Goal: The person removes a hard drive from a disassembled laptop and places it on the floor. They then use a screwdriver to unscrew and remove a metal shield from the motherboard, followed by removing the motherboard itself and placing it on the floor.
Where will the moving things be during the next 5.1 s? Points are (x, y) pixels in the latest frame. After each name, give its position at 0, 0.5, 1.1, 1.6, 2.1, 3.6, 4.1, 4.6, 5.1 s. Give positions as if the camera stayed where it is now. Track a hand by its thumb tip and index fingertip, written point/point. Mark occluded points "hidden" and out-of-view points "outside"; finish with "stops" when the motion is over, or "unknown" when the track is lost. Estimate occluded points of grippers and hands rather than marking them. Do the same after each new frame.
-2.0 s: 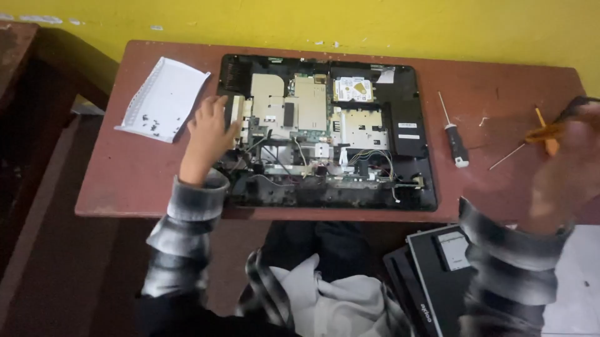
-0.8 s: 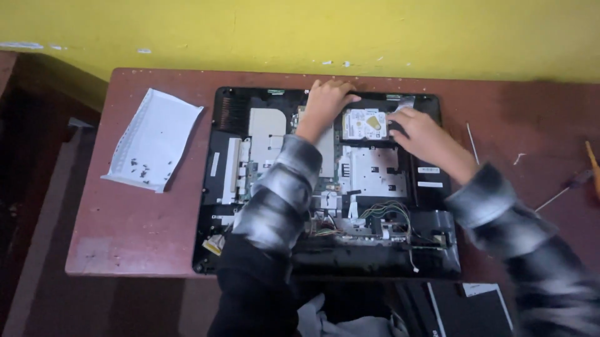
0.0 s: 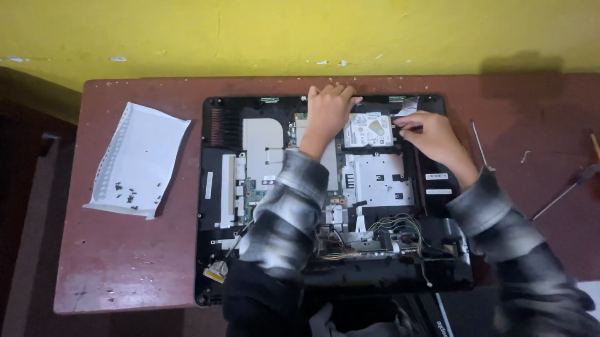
2.5-inch hard drive with white label: (368, 130) (370, 133) (371, 130) (371, 132) (388, 129) (482, 323) (495, 298) (490, 294) (527, 294)
left hand: (360, 101)/(352, 97) (369, 110)/(354, 99) (368, 106)/(353, 100) stops
right hand: (402, 134)/(395, 122) (395, 130)/(393, 128) (399, 127)/(396, 125) (381, 135)/(382, 126) (406, 132)/(403, 123) (483, 330)/(474, 327) (492, 304)/(483, 303) (469, 297)/(490, 293) (526, 295)/(549, 289)

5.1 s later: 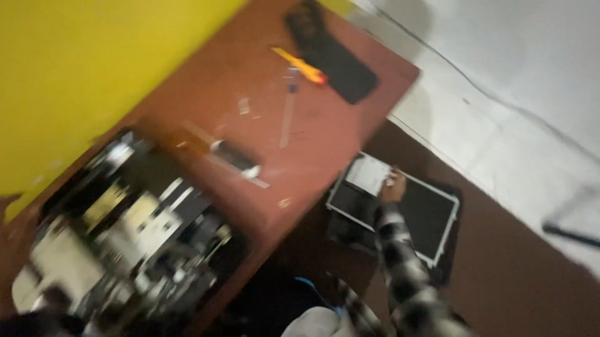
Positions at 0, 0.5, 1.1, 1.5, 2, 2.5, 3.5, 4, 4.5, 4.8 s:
2.5-inch hard drive with white label: (386, 177) (370, 201) (343, 238) stops
screwdriver with translucent amber handle: (212, 159) (212, 159) (212, 159) (212, 159) hidden hidden hidden hidden outside outside
screwdriver with black and white handle: (228, 153) (228, 153) (228, 153) (234, 122) (217, 137) (191, 153) (135, 195) stops
open black laptop chassis: (122, 248) (122, 248) (142, 246) (148, 251) (149, 257) (138, 265) (144, 255) (50, 310) outside outside
left hand: (21, 210)/(13, 198) outside outside outside outside outside outside outside (56, 322)/(42, 288) (57, 320)/(39, 288)
right hand: (388, 177)/(395, 159) (244, 159)/(239, 148) (255, 141)/(241, 156) (256, 124)/(261, 111) (244, 135)/(248, 124) (220, 154)/(219, 142) (184, 151)/(177, 129) (5, 170)/(18, 167) outside outside

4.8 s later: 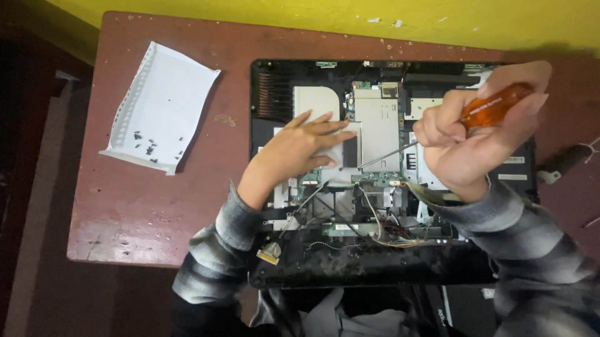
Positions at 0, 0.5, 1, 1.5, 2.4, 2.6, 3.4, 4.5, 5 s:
screwdriver with translucent amber handle: (450, 129) (454, 168) (416, 154) (431, 162) (421, 164) (417, 161) (414, 174) (411, 179) (418, 173)
left hand: (334, 167)/(356, 133) (334, 165)/(357, 133) (348, 158)/(360, 141) (421, 168)/(427, 159) (429, 185)/(427, 161) (418, 190)/(441, 165) (430, 195)/(422, 171) (416, 201)/(422, 188) (427, 187)/(430, 171)
right hand: (534, 106)/(471, 118) (512, 158)/(461, 164) (416, 150)/(430, 160) (425, 180)/(426, 115) (461, 182)/(427, 163) (435, 165)/(414, 158) (440, 188)/(457, 172) (499, 180)/(437, 165) (452, 197)/(471, 162)

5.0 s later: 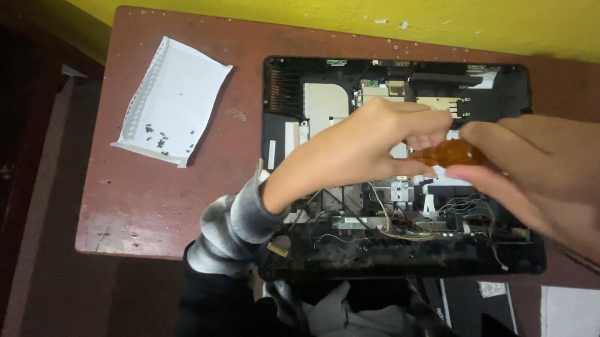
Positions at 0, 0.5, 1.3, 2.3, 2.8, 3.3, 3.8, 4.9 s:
screwdriver with translucent amber handle: (431, 155) (434, 152) (431, 158) (419, 143) (419, 149) (419, 150) (417, 151) (394, 146)
left hand: (437, 171)/(442, 154) (448, 176)/(438, 154) (412, 186)/(451, 138) (414, 163)/(429, 160) (411, 163)/(429, 160) (414, 165)/(431, 160) (411, 165)/(438, 155) (399, 170)/(406, 158)
right hand: (460, 182)/(479, 148) (454, 195)/(468, 145) (458, 170)/(463, 147) (437, 167)/(433, 131) (442, 165)/(437, 129) (441, 165)/(439, 135) (436, 163)/(438, 134) (411, 155)/(428, 159)

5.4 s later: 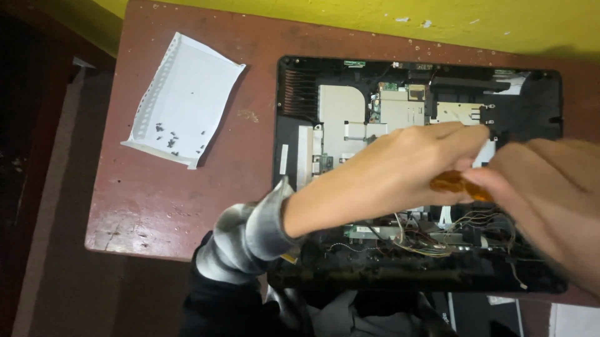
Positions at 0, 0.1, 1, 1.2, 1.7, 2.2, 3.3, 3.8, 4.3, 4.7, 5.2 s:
screwdriver with translucent amber handle: (450, 183) (457, 200) (435, 172) (435, 166) (438, 181) (439, 178) (441, 185) (466, 186) (486, 114) (452, 88) (447, 110)
left hand: (465, 194)/(463, 175) (464, 213)/(467, 186) (451, 189)/(460, 161) (437, 185)/(453, 173) (438, 209)/(439, 199) (444, 224)/(453, 176) (394, 187)/(413, 149) (341, 143)/(344, 129) (367, 172)/(382, 136) (370, 189)/(377, 143) (370, 188)/(377, 143)
right hand: (482, 186)/(501, 192) (485, 193)/(463, 180) (467, 194)/(465, 162) (471, 186)/(457, 189) (483, 219)/(470, 206) (474, 188)/(478, 200) (493, 217)/(457, 205) (441, 211)/(441, 205) (520, 140)/(538, 129) (515, 67)/(506, 99) (499, 98)/(511, 124)

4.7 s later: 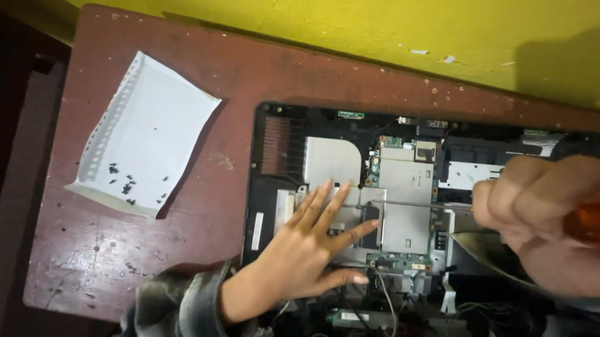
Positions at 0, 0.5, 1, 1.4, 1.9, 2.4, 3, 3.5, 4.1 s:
screwdriver with translucent amber handle: (487, 212) (472, 210) (472, 220) (476, 256) (496, 283) (525, 273) (488, 258) (476, 247) (476, 251)
left hand: (363, 284)/(377, 221) (364, 281)/(377, 219) (365, 282)/(378, 221) (365, 283)/(381, 226) (443, 292)/(473, 228) (514, 296)/(484, 265) (499, 288)/(477, 264) (484, 273)/(496, 243) (501, 296)/(471, 249)
right hand: outside/(563, 232) (553, 229)/(560, 252) (504, 263)/(554, 275) (519, 321)/(528, 294) (479, 281)/(456, 206) (491, 298)/(552, 276) (468, 320)/(527, 227) (489, 289)/(502, 231) (460, 266)/(556, 233)

